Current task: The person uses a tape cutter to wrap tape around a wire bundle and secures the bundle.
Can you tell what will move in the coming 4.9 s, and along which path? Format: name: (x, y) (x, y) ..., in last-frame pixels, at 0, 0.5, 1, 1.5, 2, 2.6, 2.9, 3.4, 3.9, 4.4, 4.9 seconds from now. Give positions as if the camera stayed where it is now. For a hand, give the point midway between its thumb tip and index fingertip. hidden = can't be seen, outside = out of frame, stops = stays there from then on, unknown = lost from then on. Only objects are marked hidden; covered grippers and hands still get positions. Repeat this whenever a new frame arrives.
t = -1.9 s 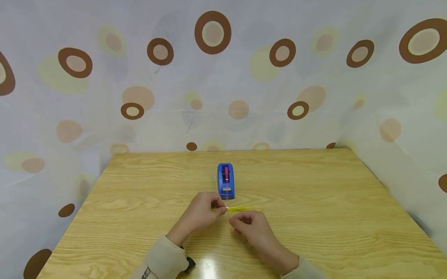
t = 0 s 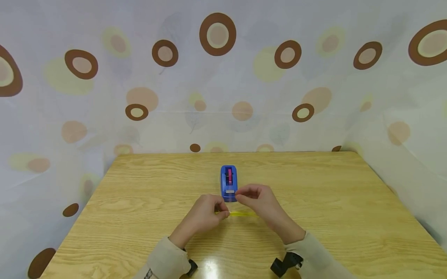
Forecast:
right hand: (240, 193) (240, 199) (238, 205) (237, 210) (237, 211) (237, 211) (237, 211) (236, 210) (237, 206) (237, 211) (237, 212)

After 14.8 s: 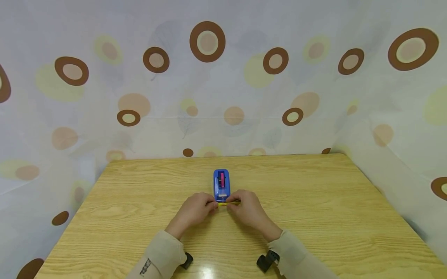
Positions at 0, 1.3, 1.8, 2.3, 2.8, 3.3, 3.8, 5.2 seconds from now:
left hand: (221, 205) (224, 202) (223, 202) (222, 201) (223, 201) (224, 200) (225, 200) (226, 192)

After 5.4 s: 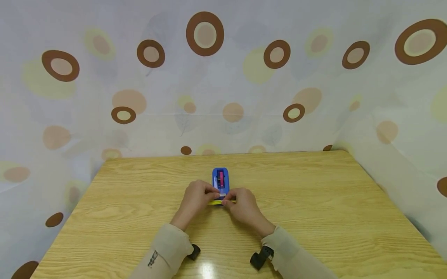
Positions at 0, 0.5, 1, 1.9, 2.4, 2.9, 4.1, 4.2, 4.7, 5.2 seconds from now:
yellow wire bundle: (220, 202) (220, 202) (220, 209) (220, 200) (221, 197) (224, 193) stops
right hand: (228, 200) (229, 201) (229, 204) (230, 198) (231, 196) (232, 192) (232, 187) (232, 187) stops

